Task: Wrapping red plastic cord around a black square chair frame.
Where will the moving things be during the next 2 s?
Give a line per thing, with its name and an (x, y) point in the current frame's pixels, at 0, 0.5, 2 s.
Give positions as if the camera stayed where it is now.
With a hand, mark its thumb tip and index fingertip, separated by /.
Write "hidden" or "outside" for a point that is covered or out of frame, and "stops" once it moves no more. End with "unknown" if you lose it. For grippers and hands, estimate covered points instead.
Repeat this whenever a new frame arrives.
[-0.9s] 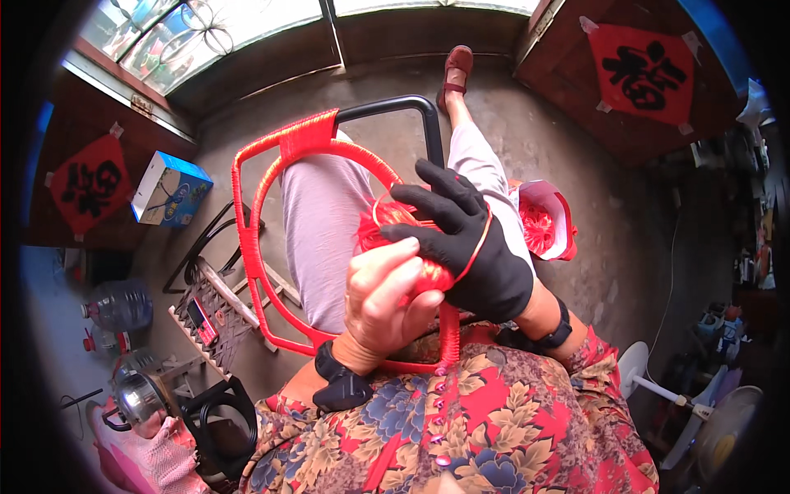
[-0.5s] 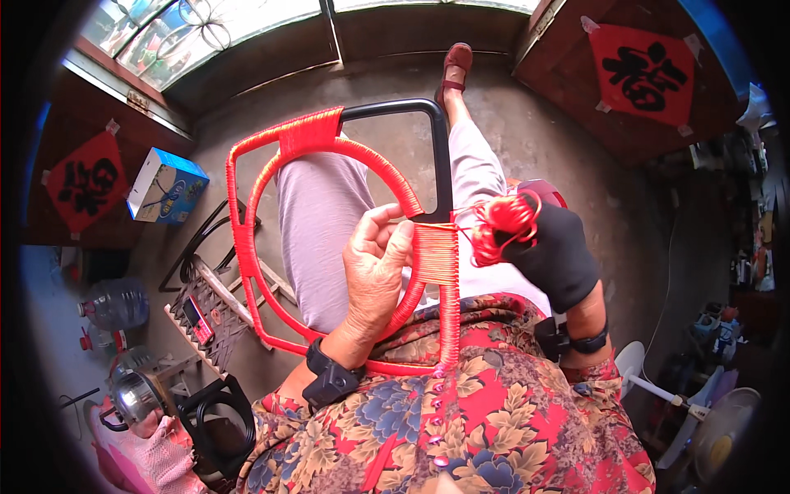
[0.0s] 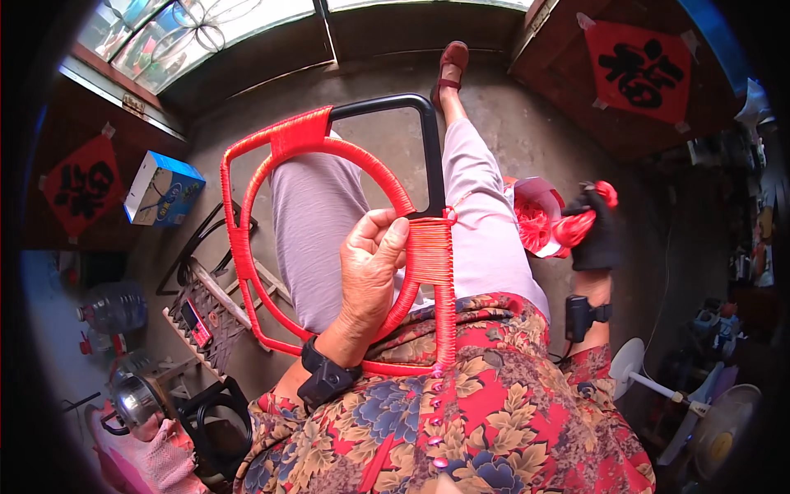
bundle of red plastic cord: (580, 220) (469, 246) (595, 225)
left hand: (399, 222)/(402, 213) (395, 221)/(400, 214) (427, 238)/(429, 218)
right hand: (593, 193)/(588, 189) (457, 216)/(444, 218) (608, 207)/(594, 201)

